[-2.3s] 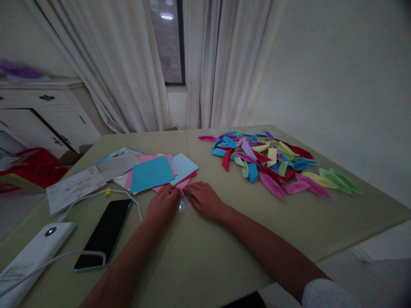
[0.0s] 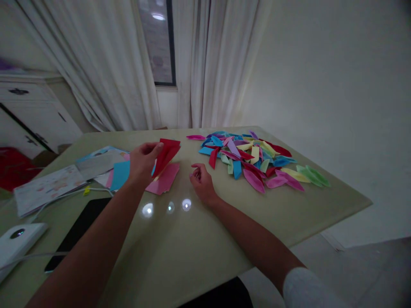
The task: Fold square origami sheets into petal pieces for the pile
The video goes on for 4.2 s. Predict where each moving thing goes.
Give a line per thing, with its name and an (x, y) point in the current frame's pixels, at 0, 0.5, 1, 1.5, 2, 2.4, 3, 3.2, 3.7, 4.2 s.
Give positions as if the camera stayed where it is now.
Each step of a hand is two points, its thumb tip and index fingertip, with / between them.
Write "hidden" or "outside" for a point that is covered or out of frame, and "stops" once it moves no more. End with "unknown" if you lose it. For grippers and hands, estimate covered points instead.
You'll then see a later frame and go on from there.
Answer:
red origami sheet: (166, 155) (180, 187) (176, 190) (182, 184) (175, 189) (175, 194) (180, 200) (178, 213) (177, 230) (176, 233)
left hand: (163, 145)/(164, 147) (144, 188)/(141, 189) (151, 189)/(151, 184) (162, 198)/(166, 194) (166, 195)/(152, 178) (168, 196)/(166, 199) (173, 204)/(172, 209) (177, 209)/(180, 209) (182, 213)/(183, 225) (176, 208)/(179, 212)
right hand: (191, 175)/(192, 167) (202, 165)/(197, 164) (198, 192)/(189, 174) (194, 190)/(187, 186) (189, 191)/(186, 189) (192, 187)/(193, 195) (192, 184)/(195, 190) (187, 193)/(190, 187) (181, 207)/(183, 192) (181, 206)/(181, 196)

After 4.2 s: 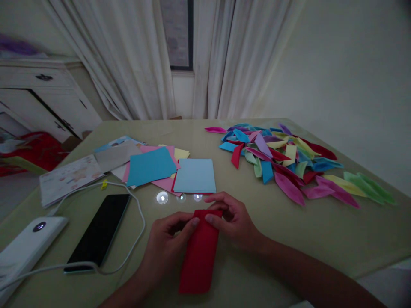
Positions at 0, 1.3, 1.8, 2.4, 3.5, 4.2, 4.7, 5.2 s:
red origami sheet: (200, 252) (199, 250) (201, 251) (208, 249) (214, 264) (187, 212) (190, 209) (196, 211)
left hand: (200, 219)/(201, 221) (190, 211)/(191, 206) (191, 210)/(191, 207) (193, 211)/(193, 208) (197, 219)/(196, 224) (170, 193)/(166, 195) (166, 193)/(176, 193) (177, 200)/(178, 193)
right hand: (205, 218)/(204, 202) (205, 209)/(209, 221) (205, 209)/(210, 221) (207, 202)/(211, 217) (199, 229)/(212, 244) (210, 197)/(209, 197) (212, 194)/(216, 200) (215, 191)/(218, 196)

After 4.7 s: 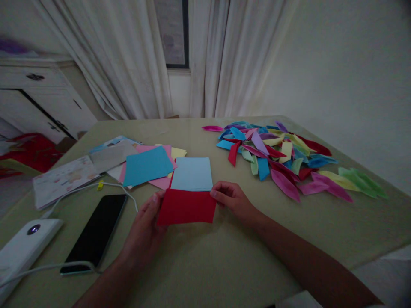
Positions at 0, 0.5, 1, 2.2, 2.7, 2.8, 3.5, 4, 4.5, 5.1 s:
red origami sheet: (187, 207) (193, 209) (199, 205) (200, 192) (202, 195) (202, 196) (193, 193) (194, 190) (195, 190) (192, 188)
left hand: (161, 192)/(172, 192) (173, 199)/(175, 191) (173, 202)/(172, 203) (178, 200)/(173, 183) (190, 221)/(186, 187) (195, 237)/(190, 189) (188, 215)/(183, 192) (185, 212)/(184, 195) (170, 208)/(181, 193) (180, 202)/(177, 192)
right hand: (209, 192)/(212, 197) (211, 189)/(214, 194) (214, 185)/(216, 190) (218, 181)/(220, 179) (220, 179)/(224, 167) (221, 180)/(225, 168) (216, 187)/(214, 179) (219, 192)/(210, 190) (214, 209)/(206, 201) (212, 199)/(210, 198)

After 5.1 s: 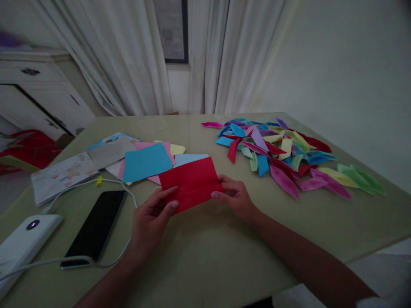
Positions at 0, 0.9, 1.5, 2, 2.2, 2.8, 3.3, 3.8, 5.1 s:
red origami sheet: (191, 184) (191, 185) (190, 185) (190, 186) (192, 187) (202, 191) (198, 183) (192, 180) (213, 172)
left hand: (179, 198)/(176, 188) (182, 200)/(178, 190) (181, 195)/(153, 172) (182, 195)/(172, 183) (186, 198)/(179, 185) (195, 204)/(181, 187) (180, 197)/(176, 181) (168, 193)/(183, 194) unknown
right hand: (211, 195)/(209, 194) (210, 187)/(224, 194) (209, 187)/(222, 191) (210, 187)/(216, 183) (212, 184)/(217, 179) (213, 188)/(199, 197) (222, 176)/(219, 203) (209, 186)/(212, 210) unknown

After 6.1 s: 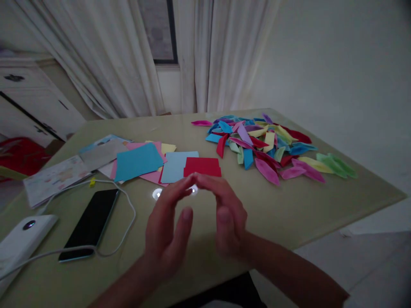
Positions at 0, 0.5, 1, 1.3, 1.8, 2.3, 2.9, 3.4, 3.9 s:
red origami sheet: (203, 167) (202, 165) (190, 175) (188, 173) (187, 175) (188, 171) (190, 172) (207, 181) (197, 175)
left hand: (190, 196)/(190, 179) (189, 176)/(193, 176) (177, 183)/(179, 180) (178, 183)/(175, 173) (177, 186)/(175, 176) (175, 181)/(160, 165) (179, 182)/(174, 179) (190, 192)/(190, 197) (183, 187)/(182, 195)
right hand: (204, 198)/(193, 181) (212, 163)/(211, 160) (198, 178)/(198, 175) (200, 183)/(198, 170) (197, 183)/(201, 174) (203, 173)/(209, 174) (205, 171)/(211, 165) (194, 189)/(189, 189) (213, 166)/(209, 182)

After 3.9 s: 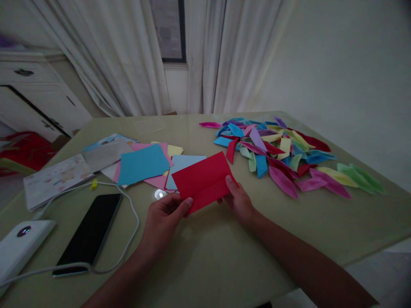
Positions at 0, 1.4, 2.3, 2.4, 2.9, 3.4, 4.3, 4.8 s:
red origami sheet: (205, 182) (205, 218) (205, 200) (207, 201) (207, 198) (196, 186) (198, 185) (197, 190)
left hand: (192, 199)/(190, 207) (196, 213)/(200, 188) (188, 205)/(192, 190) (189, 207)/(193, 196) (192, 210)/(197, 194) (184, 194)/(187, 195) (181, 192)/(189, 193) (184, 192)/(189, 189)
right hand: (225, 175)/(219, 193) (215, 225)/(201, 208) (215, 184)/(214, 179) (215, 183)/(216, 176) (216, 181)/(227, 176) (234, 182)/(211, 183) (215, 190)/(212, 189) (213, 188)/(210, 189)

